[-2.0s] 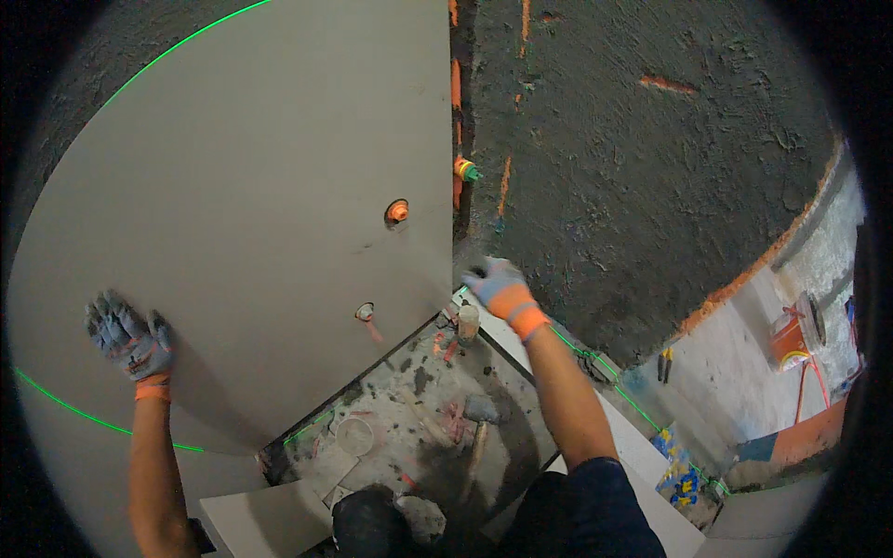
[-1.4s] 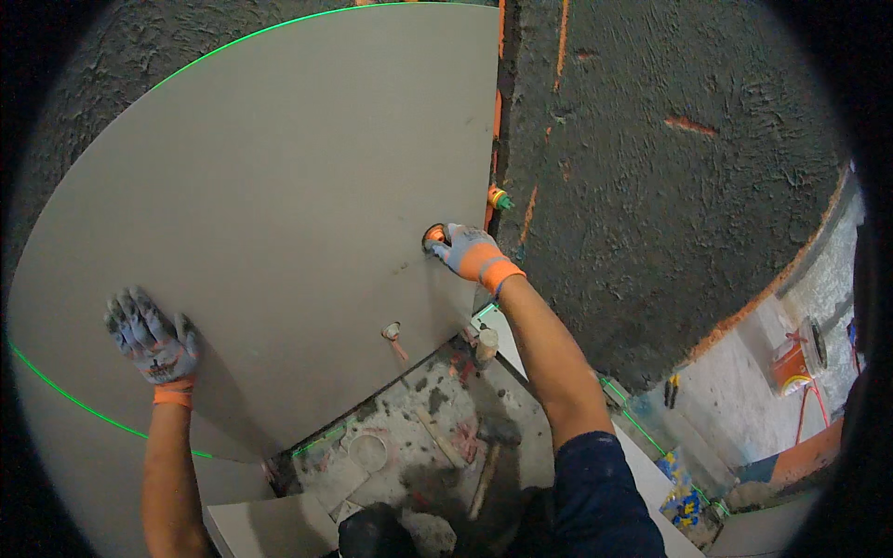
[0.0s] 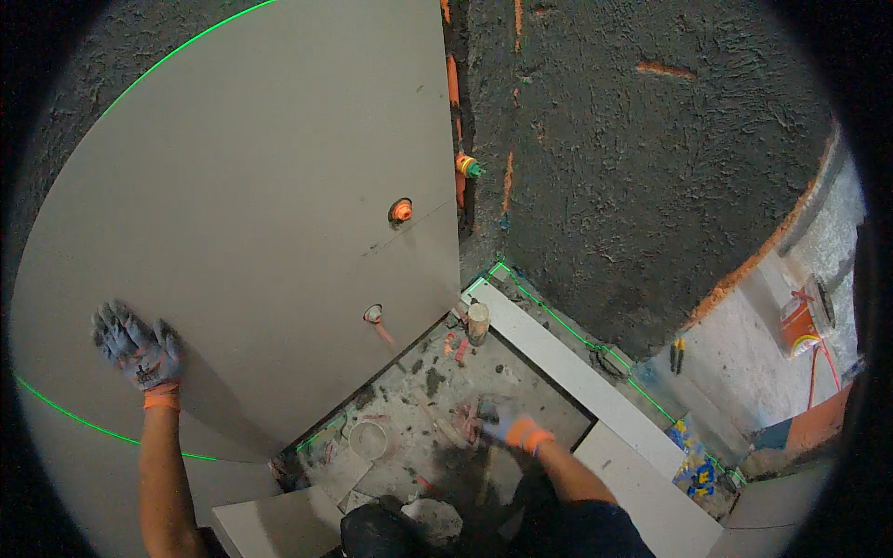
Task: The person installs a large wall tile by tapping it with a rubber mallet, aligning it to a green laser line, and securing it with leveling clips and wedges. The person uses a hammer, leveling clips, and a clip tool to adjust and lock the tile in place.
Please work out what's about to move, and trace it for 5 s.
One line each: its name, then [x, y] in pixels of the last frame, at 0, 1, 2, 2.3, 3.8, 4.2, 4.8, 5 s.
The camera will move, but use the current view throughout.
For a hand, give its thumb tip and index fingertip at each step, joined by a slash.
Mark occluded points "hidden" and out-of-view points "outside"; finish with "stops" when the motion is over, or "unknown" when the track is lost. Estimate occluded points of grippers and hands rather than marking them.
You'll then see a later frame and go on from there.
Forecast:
yellow and black pliers: [678, 353] [678, 353] [678, 353] [678, 353] hidden hidden [576, 427] [512, 346]
left hand: [153, 319]/[114, 299] [187, 318]/[150, 294] unknown
right hand: [480, 426]/[493, 413] [565, 467]/[581, 455] [605, 516]/[614, 512] [595, 519]/[602, 518] [682, 378]/[692, 381] [679, 410]/[686, 410] [612, 468]/[612, 436] [575, 422]/[564, 362]

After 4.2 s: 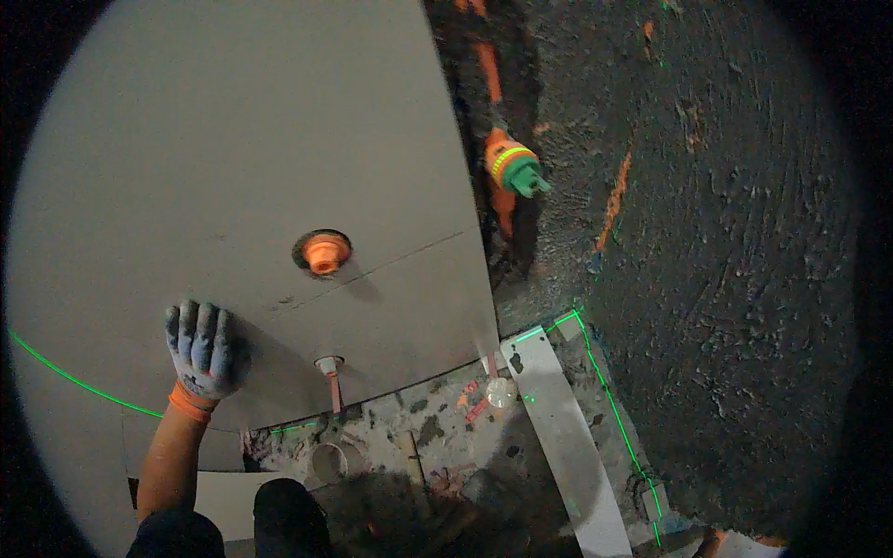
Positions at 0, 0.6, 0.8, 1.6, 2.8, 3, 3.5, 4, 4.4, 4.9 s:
yellow and black pliers: hidden outside outside [308, 452] [349, 396] [354, 395] [396, 383] [423, 375] [433, 377] [440, 363]
left hand: [232, 341]/[220, 311] [207, 344]/[205, 320] [217, 358]/[215, 324] [236, 415]/[245, 377] [350, 417]/[356, 365] [362, 411]/[368, 366] [375, 371]/[392, 375] [402, 378]/[421, 363] [408, 369]/[434, 363] [424, 394]/[440, 380]
right hand: [696, 509]/[703, 509] outside outside [371, 514]/[319, 474] [399, 454]/[345, 434] [388, 445]/[318, 430] [432, 452]/[417, 437] [450, 451]/[423, 426] [461, 463]/[450, 449] [478, 444]/[473, 439]

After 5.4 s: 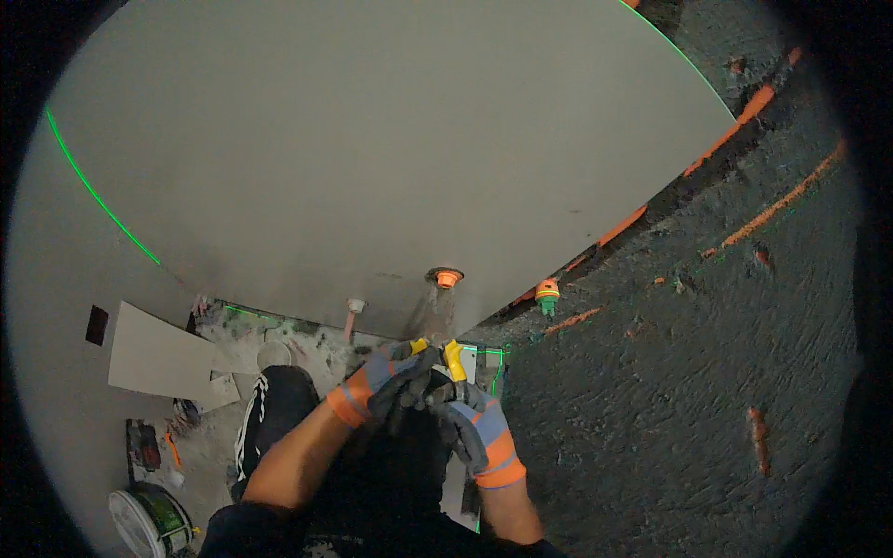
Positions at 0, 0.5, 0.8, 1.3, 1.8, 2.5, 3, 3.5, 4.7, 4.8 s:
yellow and black pliers: [438, 347] [446, 348] [446, 347] [448, 349] [439, 354] [439, 358] [442, 362] stops
left hand: [427, 354]/[430, 366] [422, 357]/[430, 369] [423, 348]/[442, 366] [434, 346]/[452, 351] [424, 358]/[431, 349] [426, 313]/[457, 321] [431, 306]/[466, 330] [441, 319]/[469, 331] [458, 332]/[461, 330] [461, 334]/[466, 331]
right hand: [443, 399]/[440, 396] [453, 406]/[444, 400] [449, 403]/[445, 397] [459, 418]/[455, 385] [445, 438]/[436, 417] [446, 427]/[419, 396] [432, 412]/[407, 402] unknown

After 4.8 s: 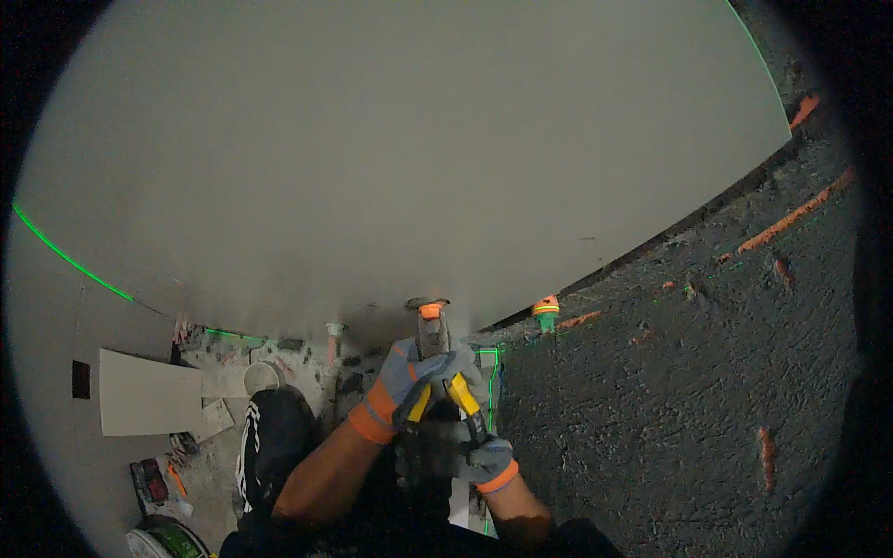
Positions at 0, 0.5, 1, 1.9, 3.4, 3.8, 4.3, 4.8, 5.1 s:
yellow and black pliers: [438, 391] [437, 390] [431, 386] [425, 382] [423, 376] [422, 378] [418, 378] [423, 382] [397, 417]
left hand: [450, 358]/[457, 353] [446, 355]/[452, 351] [452, 356]/[463, 349] [431, 353]/[462, 350] [417, 368]/[421, 379] [414, 377]/[417, 373] [413, 374]/[420, 367] [423, 381]/[428, 370] [397, 410]/[399, 401]
right hand: [459, 415]/[414, 420] [462, 432]/[406, 426] [440, 409]/[401, 413] [444, 440]/[409, 404] [438, 455]/[421, 451] [445, 452]/[431, 451] [435, 456]/[426, 445] [451, 450]/[437, 441] [416, 485]/[401, 475]

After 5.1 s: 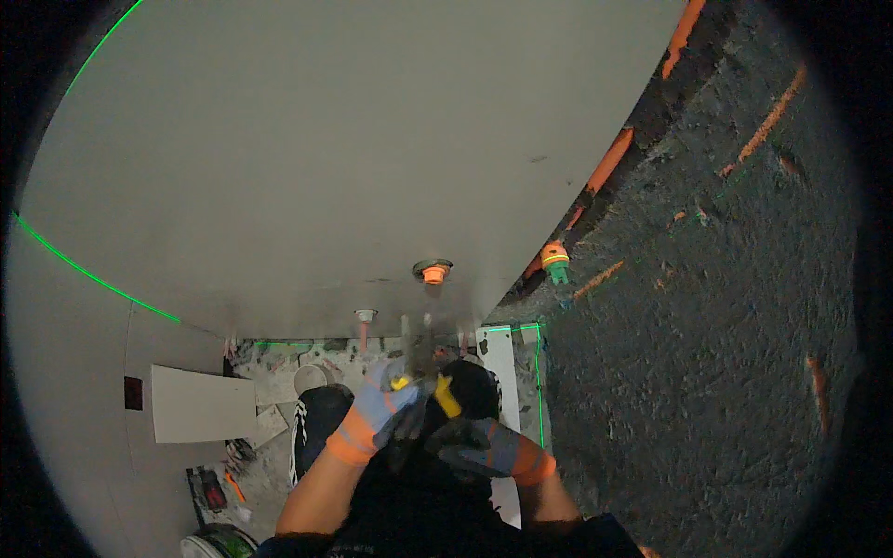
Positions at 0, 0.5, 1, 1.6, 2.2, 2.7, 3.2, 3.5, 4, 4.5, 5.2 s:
yellow and black pliers: [424, 388] [343, 424] [347, 430] [350, 434] [360, 436] [362, 437] [368, 431] [367, 436] [336, 448] [291, 441] [267, 433]
left hand: [421, 379]/[425, 372] [352, 423]/[354, 419] [354, 433]/[354, 423] [357, 431]/[357, 425] [351, 429]/[351, 426] [340, 428]/[347, 424] [354, 427]/[354, 427] [358, 433]/[367, 435] [339, 445]/[341, 448] [296, 430]/[306, 433] [289, 400]/[293, 402]
right hand: [447, 456]/[435, 449] [458, 275]/[441, 295] [450, 259]/[422, 289] [434, 285]/[449, 294] [525, 354]/[529, 348] [531, 420]/[542, 414] [528, 399]/[549, 388] [465, 350]/[485, 332] [511, 256]/[528, 269] [461, 264]/[501, 257] [323, 455]/[361, 423]

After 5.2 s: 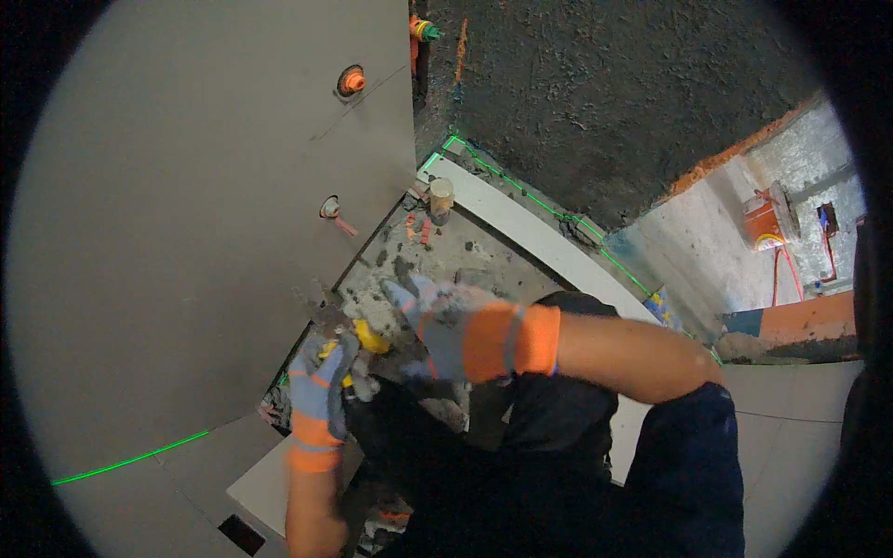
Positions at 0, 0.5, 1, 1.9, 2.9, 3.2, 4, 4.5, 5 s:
yellow and black pliers: [349, 339] [420, 350] [442, 330] hidden [439, 297] stops
left hand: [341, 344]/[346, 345] [157, 294]/[95, 281] [112, 319]/[83, 308] [139, 256]/[95, 241] [306, 106]/[324, 71] [289, 125]/[322, 75] [305, 122]/[316, 75] [239, 296]/[222, 289] [161, 347]/[172, 350]
right hand: [421, 356]/[416, 292] [406, 396]/[419, 344] [421, 354]/[463, 332] [372, 224]/[388, 208] [364, 312]/[355, 281] [364, 320]/[356, 295] [377, 327]/[373, 308] [397, 335]/[395, 318] [468, 323]/[481, 318]

